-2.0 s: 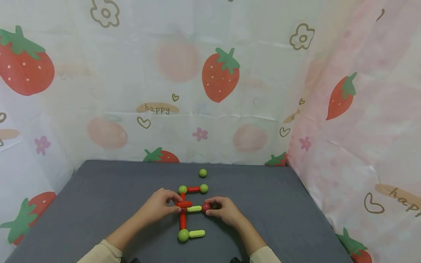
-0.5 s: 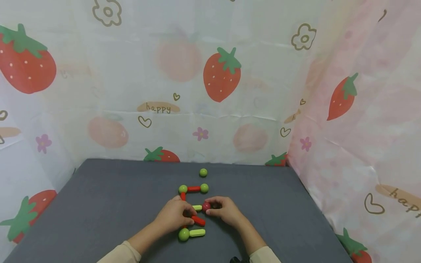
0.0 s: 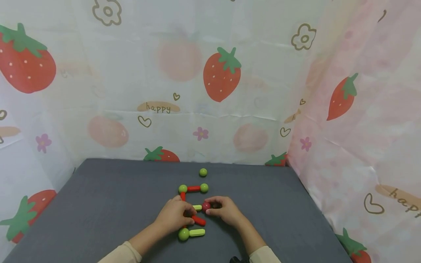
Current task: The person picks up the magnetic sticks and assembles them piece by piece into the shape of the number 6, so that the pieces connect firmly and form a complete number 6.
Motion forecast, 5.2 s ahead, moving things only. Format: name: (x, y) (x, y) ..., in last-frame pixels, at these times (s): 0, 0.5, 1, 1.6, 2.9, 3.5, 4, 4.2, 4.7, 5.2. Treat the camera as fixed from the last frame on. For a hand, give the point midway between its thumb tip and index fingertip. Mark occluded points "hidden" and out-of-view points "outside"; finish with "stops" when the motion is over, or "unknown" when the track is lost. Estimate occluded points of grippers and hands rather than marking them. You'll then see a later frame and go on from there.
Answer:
red magnetic stick: (199, 221) (198, 221) (198, 221) (198, 221) (196, 221) (197, 221) (197, 221) (198, 219) (206, 216) (213, 216)
left hand: (195, 212) (193, 206) (192, 202) stops
right hand: (203, 201) (203, 201) (203, 201) (203, 201) (197, 214) (197, 216) (197, 215) (198, 214) (205, 211) (211, 212)

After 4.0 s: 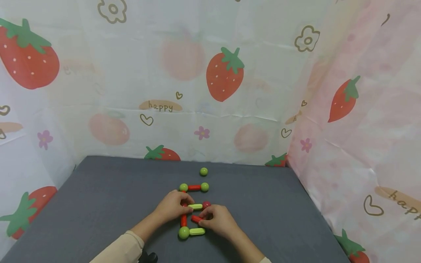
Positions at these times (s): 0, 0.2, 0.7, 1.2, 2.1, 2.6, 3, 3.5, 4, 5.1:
red magnetic stick: (197, 220) (199, 218) (207, 215) (213, 215) (209, 216) (207, 216) stops
left hand: (193, 201) (193, 201) (193, 201) (193, 202) (193, 201) (193, 202) (192, 202) (192, 207) (194, 221) (194, 226)
right hand: (197, 214) (199, 213) (206, 210) (212, 211) (208, 212) (206, 213) stops

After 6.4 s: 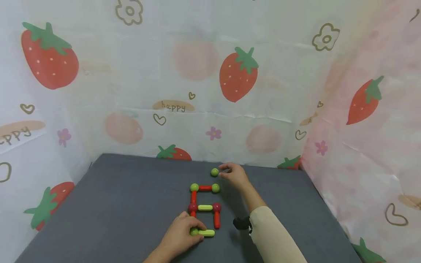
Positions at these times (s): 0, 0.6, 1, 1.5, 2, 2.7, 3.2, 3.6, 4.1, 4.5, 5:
green magnetic ball: (214, 172) (214, 172) (214, 172) (215, 170) (213, 165) (217, 181) (219, 199) (220, 212) (219, 224) (220, 229) (220, 232)
right hand: (216, 168) (213, 168) (212, 168) (212, 167) (210, 163) (214, 177) (216, 195) (216, 205) (215, 217) (217, 222) (217, 225)

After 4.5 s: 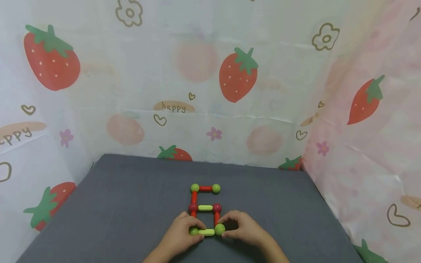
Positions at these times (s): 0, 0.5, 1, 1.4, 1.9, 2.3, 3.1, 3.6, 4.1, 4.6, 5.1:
right hand: (217, 223) (217, 225) (217, 224) (218, 213) (213, 212) (213, 216) (214, 217) (216, 218) (215, 216) (217, 210) (219, 208)

